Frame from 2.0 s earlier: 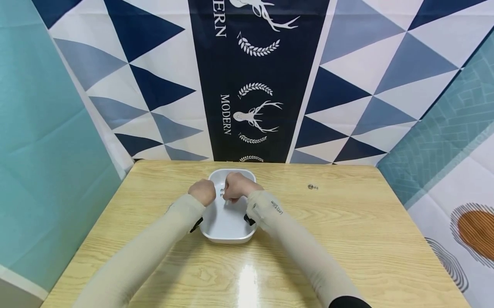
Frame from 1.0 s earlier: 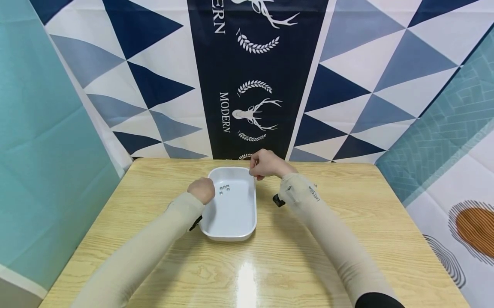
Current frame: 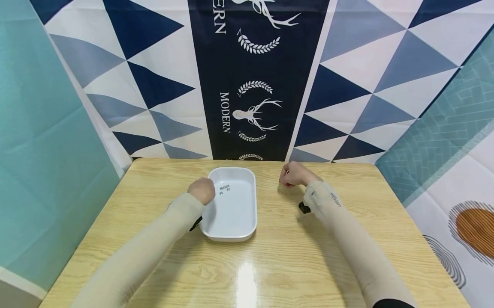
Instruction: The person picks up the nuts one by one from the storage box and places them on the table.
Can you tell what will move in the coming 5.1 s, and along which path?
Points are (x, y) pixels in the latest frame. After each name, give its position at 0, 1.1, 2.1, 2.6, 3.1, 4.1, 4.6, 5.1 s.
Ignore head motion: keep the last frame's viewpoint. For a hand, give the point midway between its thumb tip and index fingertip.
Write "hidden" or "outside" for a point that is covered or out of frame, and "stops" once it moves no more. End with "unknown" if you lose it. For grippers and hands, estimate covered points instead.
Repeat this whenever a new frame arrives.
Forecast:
right hand: (291, 181) (309, 186) (309, 170) (297, 161) (277, 154) (248, 160) (238, 169) (233, 179)

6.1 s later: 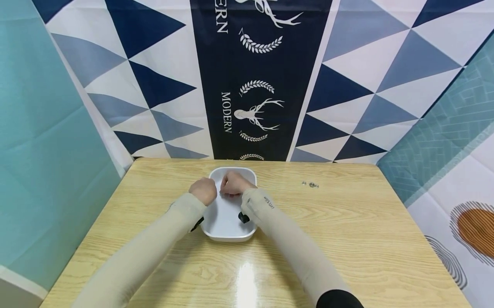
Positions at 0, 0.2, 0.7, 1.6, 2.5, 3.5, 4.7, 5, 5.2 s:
right hand: (230, 193) (230, 194) (232, 194) (234, 192) (249, 176) (310, 176) (331, 190) stops

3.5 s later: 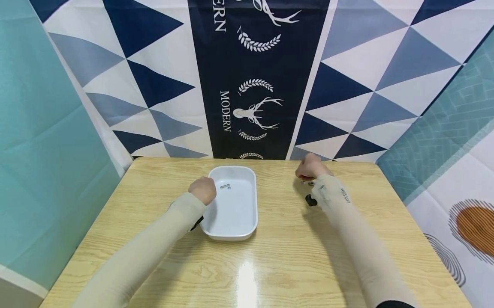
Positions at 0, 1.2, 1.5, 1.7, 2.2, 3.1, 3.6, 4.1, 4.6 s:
right hand: (309, 175) (331, 188) (331, 184) (331, 186) (321, 189) (328, 183) (324, 185) (326, 180) (322, 168)

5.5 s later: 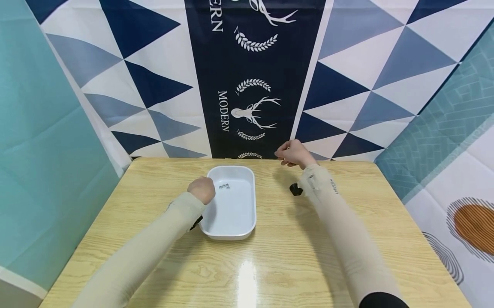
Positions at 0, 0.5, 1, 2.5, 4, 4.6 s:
right hand: (284, 154) (262, 156) (246, 164) (237, 190) (239, 180) (245, 170)

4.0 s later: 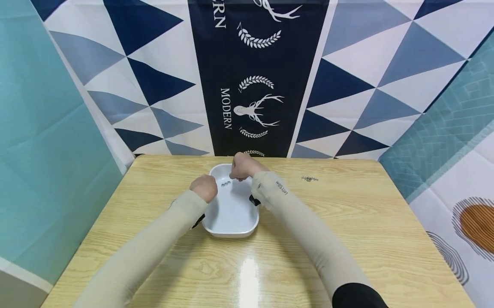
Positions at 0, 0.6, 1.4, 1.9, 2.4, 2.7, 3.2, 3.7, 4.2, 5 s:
right hand: (241, 178) (248, 169) (276, 165) (309, 175) (323, 182) (329, 184) (327, 182) (327, 177) (321, 170) (292, 160)

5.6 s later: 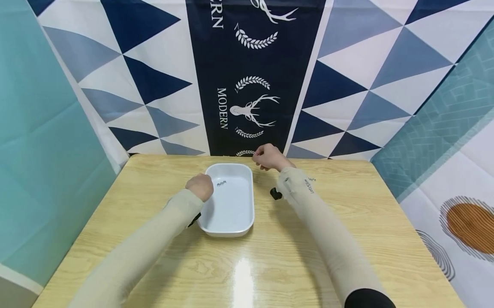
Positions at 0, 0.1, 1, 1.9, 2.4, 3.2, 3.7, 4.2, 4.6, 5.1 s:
right hand: (261, 159) (258, 161) (237, 174) (235, 183) (235, 184) (235, 185) (236, 179) (244, 171) (266, 164) (300, 165)

